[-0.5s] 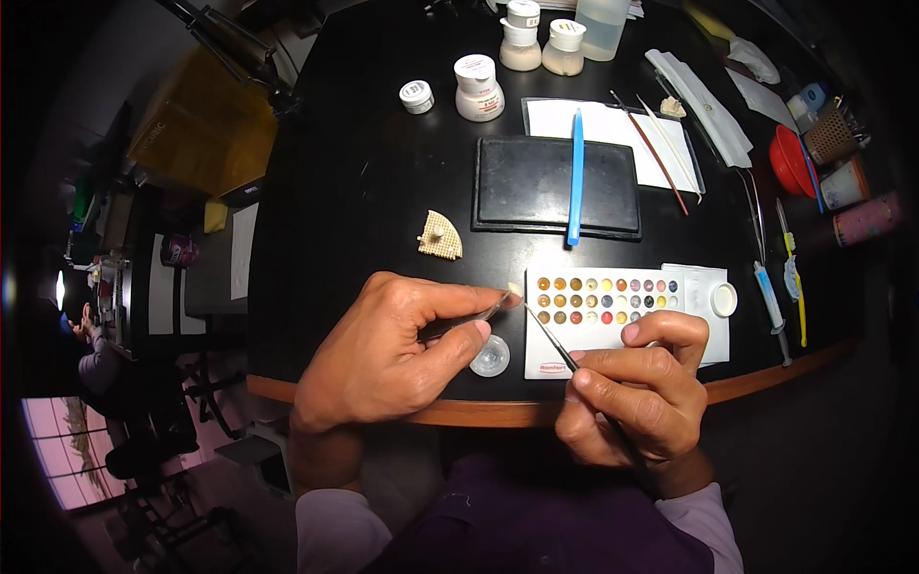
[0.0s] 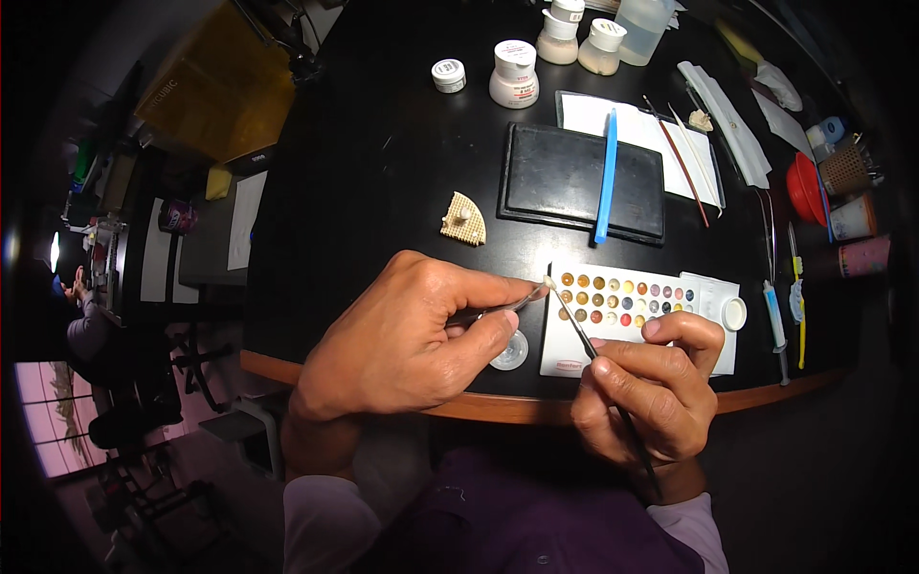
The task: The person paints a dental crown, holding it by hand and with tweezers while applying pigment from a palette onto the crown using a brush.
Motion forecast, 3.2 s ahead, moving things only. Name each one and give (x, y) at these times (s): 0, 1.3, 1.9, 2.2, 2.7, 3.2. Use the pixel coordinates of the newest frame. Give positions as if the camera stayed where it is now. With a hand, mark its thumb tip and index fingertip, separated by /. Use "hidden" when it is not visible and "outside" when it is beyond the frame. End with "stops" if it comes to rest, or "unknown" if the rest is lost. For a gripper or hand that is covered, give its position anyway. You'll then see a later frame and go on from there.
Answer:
left hand: (506, 313)/(529, 287) (500, 262)/(530, 304) (499, 263)/(530, 299) (505, 293)/(537, 305) (440, 245)/(466, 215) (365, 178)/(359, 139)
right hand: (579, 378)/(589, 365) (603, 399)/(617, 394) (607, 393)/(622, 388) (652, 372)/(671, 369) (717, 363)/(717, 337) (723, 370)/(716, 340)

